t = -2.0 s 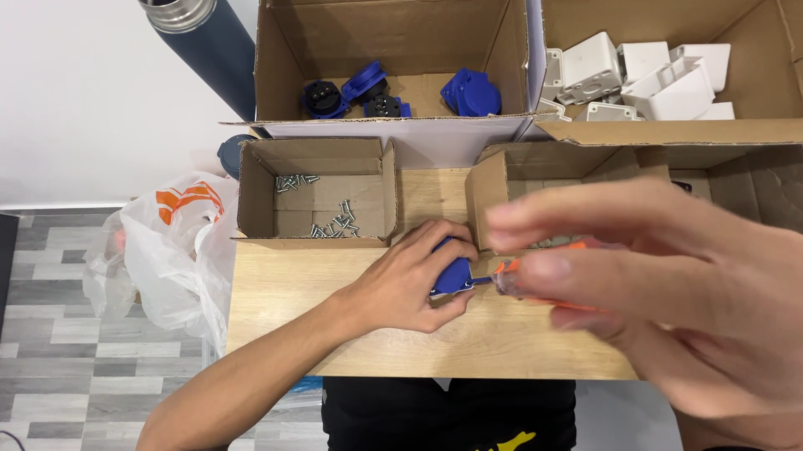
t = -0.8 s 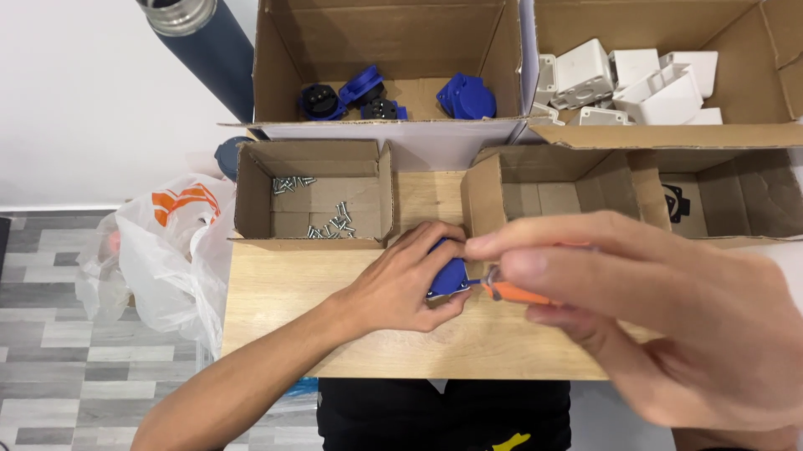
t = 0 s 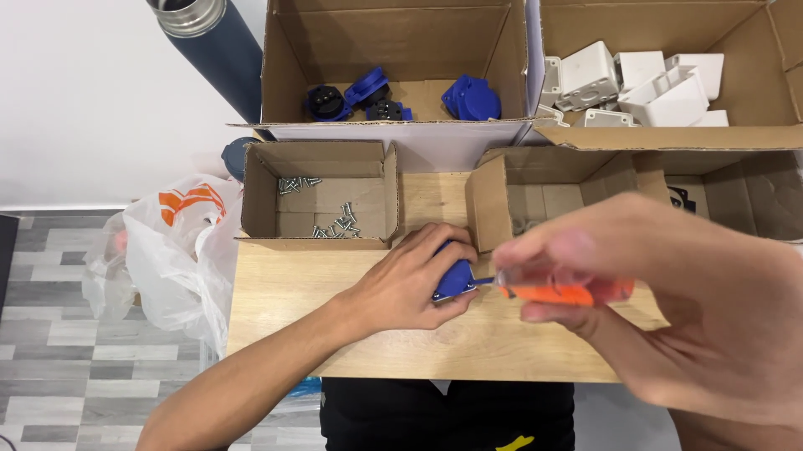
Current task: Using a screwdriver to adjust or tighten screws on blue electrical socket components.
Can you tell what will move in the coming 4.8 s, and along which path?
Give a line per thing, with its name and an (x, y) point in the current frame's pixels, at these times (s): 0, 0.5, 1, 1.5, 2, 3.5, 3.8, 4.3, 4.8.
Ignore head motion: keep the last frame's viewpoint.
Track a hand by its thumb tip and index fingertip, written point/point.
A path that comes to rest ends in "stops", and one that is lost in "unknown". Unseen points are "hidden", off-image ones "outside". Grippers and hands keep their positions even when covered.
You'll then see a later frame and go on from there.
right hand: (559, 294)/(542, 245) (551, 270)/(535, 217) (555, 286)/(527, 231) (504, 337)/(536, 254) (538, 324)/(538, 258) (558, 291)/(527, 256) (525, 297)/(515, 240) (501, 325)/(525, 265) (505, 312)/(535, 244)

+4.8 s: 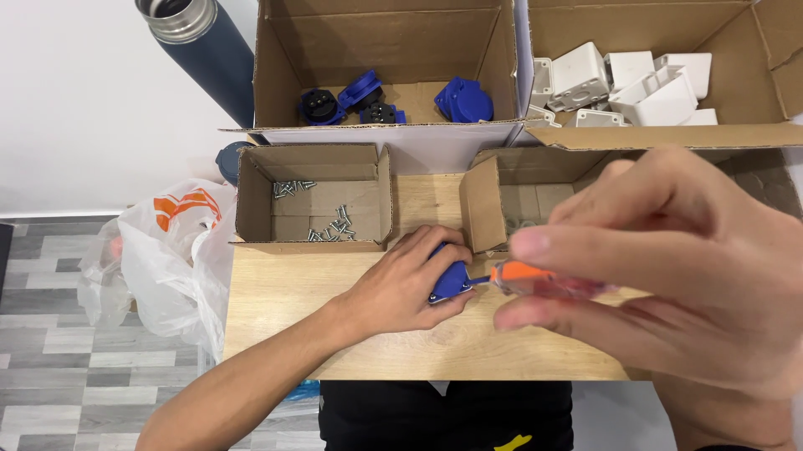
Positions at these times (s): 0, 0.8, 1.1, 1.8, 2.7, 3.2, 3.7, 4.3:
orange-handled screwdriver: (512, 277) (507, 290) (508, 283) (505, 287) (506, 275) (514, 293) (655, 300) (635, 309)
left hand: (474, 295)/(468, 261) (476, 295)/(468, 261) (476, 296)/(467, 262) (477, 297)/(467, 262) (477, 297)/(466, 259) (476, 296)/(468, 262) (474, 305)/(467, 256) (446, 333)/(432, 258)
right hand: (499, 311)/(527, 242) (499, 321)/(507, 267) (570, 290)/(520, 250) (573, 283)/(510, 261) (500, 290)/(532, 235) (522, 323)/(548, 258) (758, 283)/(759, 239) (708, 297)/(722, 268)

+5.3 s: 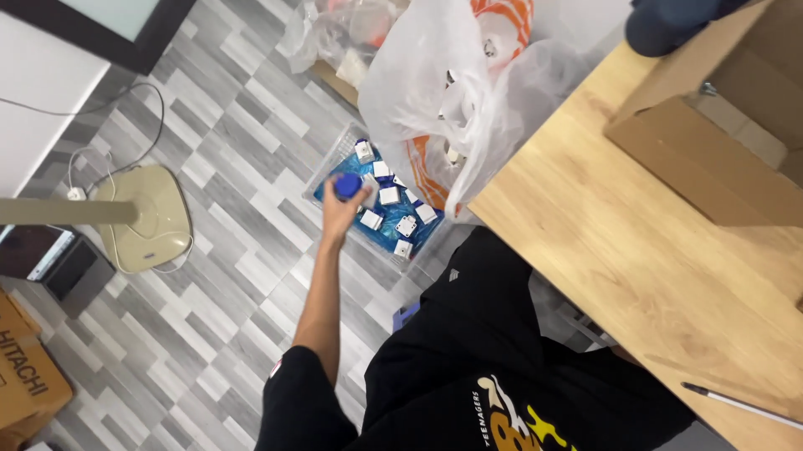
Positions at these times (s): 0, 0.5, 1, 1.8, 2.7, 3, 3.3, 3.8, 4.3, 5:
blue socket with black terminal block: hidden hidden hidden hidden outside outside outside (736, 339) (743, 358) (731, 361)
left hand: (375, 188)/(346, 178) (341, 171)/(326, 195) (318, 77)/(312, 74) outside outside unknown

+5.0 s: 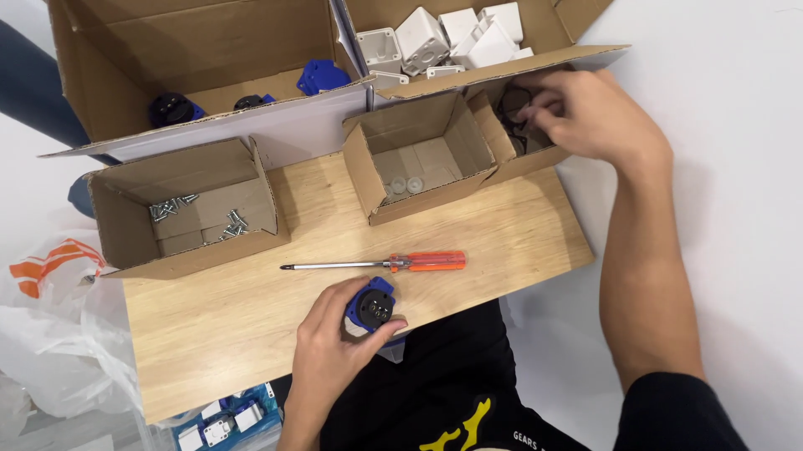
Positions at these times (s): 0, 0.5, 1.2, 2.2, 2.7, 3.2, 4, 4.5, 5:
blue socket with black terminal block: (371, 306) (375, 301) (381, 302) (386, 298) (386, 296) (386, 296) (387, 300) (393, 311) (391, 320)
black rubber gasket: (517, 115) (474, 189) (385, 300) (390, 302) (390, 302) (390, 302) (390, 304) (393, 316) (393, 325)
left hand: (405, 327)/(369, 282) (409, 322)/(368, 279) (394, 324)/(361, 263) (393, 328)/(379, 301) (381, 319)/(375, 321) (375, 319)/(378, 324) (388, 324)/(376, 321) (391, 331)/(383, 303) (374, 321)/(373, 320)
right hand: (543, 112)/(517, 91) (496, 187)/(497, 177) (401, 298)/(395, 295) (404, 321)/(405, 305) (404, 318)/(405, 310) (409, 313)/(404, 310) (412, 304)/(403, 293) (408, 301)/(406, 294) (406, 314)/(403, 304)

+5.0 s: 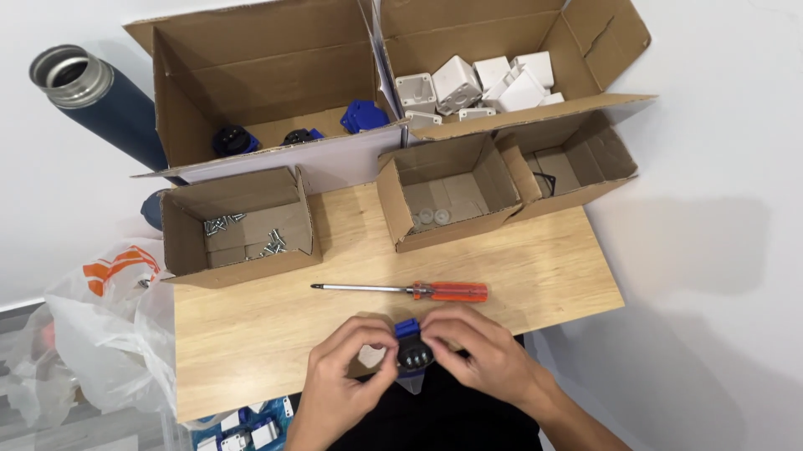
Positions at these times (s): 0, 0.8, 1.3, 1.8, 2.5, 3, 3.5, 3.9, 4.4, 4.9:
blue socket with black terminal block: (413, 348) (365, 331) (361, 321) (358, 315) (319, 334) (377, 337) stops
black rubber gasket: (414, 353) (366, 335) (363, 325) (360, 317) hidden hidden hidden hidden hidden hidden
white plastic socket housing: (516, 90) (516, 90) (505, 88) (544, 81) (385, 333) (387, 341) (389, 342) (387, 342) (389, 341) (382, 346)
left hand: (397, 348)/(396, 347) (388, 346)/(371, 297) (386, 341)/(362, 287) (351, 341)/(351, 276) (345, 368)/(310, 311) (394, 357)/(358, 311) (399, 358)/(365, 317) (399, 356)/(366, 320) (400, 358)/(370, 330) (405, 362)/(373, 327)
right hand: (427, 344)/(425, 334) (470, 175)/(466, 174) (497, 110)/(509, 92) (521, 129)/(580, 40) (383, 371)/(380, 304) (389, 374)/(391, 297) (384, 376)/(390, 297) (382, 374)/(390, 297) (385, 372)/(388, 302) (453, 275)/(440, 236)

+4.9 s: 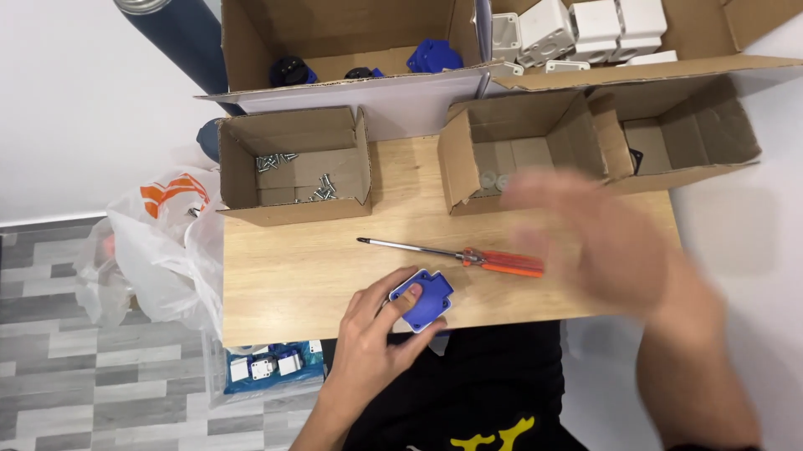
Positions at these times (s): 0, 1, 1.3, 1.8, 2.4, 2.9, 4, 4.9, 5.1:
blue socket with black terminal block: (423, 299) (411, 296) (389, 299) (386, 299) (387, 300) (384, 303) (400, 307) (413, 302) (400, 298)
white plastic socket housing: (425, 307) (406, 309) (414, 297) (412, 290) (411, 293) (408, 294) (422, 320) (430, 295) (408, 306)
small translucent plastic cap: hidden hidden (505, 222) (433, 282) (431, 288) (434, 289) (447, 316) hidden hidden
left hand: (447, 327)/(420, 287) (431, 319)/(400, 288) (412, 323)/(376, 292) (408, 320)/(375, 292) (407, 321)/(377, 294) (405, 324)/(373, 297) (415, 342)/(398, 297) (413, 317)/(411, 297) (417, 320)/(406, 284)
right hand: (516, 245)/(509, 200) (516, 158)/(503, 154) (502, 232)/(497, 220) (441, 297)/(430, 289) (448, 290)/(432, 293) (437, 305)/(432, 286) (454, 314)/(464, 315) (453, 281)/(455, 300) (446, 294)/(438, 280)

